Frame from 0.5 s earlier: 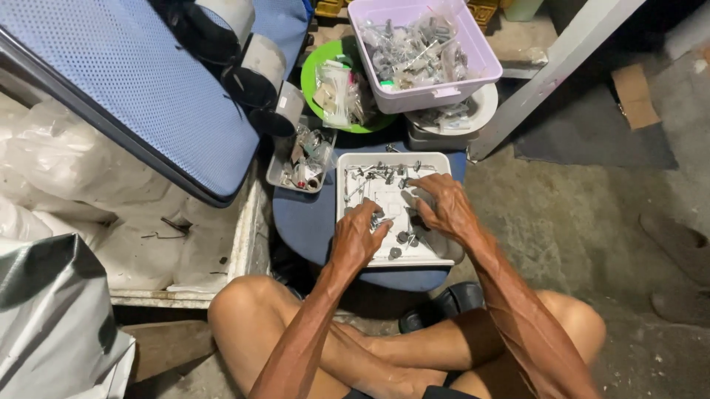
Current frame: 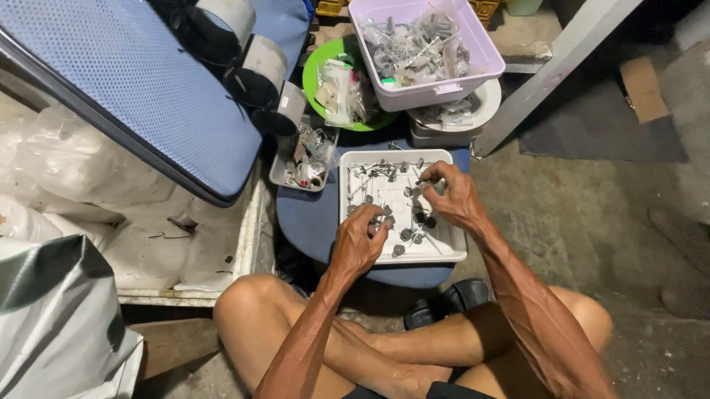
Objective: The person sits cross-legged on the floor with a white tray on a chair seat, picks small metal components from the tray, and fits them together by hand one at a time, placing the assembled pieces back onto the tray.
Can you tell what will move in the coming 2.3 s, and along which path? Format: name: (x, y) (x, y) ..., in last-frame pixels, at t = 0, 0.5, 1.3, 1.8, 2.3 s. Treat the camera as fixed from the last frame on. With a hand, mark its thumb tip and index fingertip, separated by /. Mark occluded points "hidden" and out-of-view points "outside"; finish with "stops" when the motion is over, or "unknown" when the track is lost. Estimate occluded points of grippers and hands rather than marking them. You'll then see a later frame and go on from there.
metal pin with round gray head: (379, 221) (398, 222) (399, 228) (378, 215) (377, 226)
metal pin with round gray head: (419, 184) (420, 210) (419, 226) (420, 234) (407, 234)
left hand: (387, 223)/(386, 214) (404, 218)/(410, 217) (411, 228)/(413, 224) (380, 216)/(382, 208) (383, 226)/(388, 224)
right hand: (425, 189)/(423, 179) (429, 211)/(424, 202) (423, 228)/(421, 215) (427, 225)/(426, 218) (406, 194)/(405, 186)

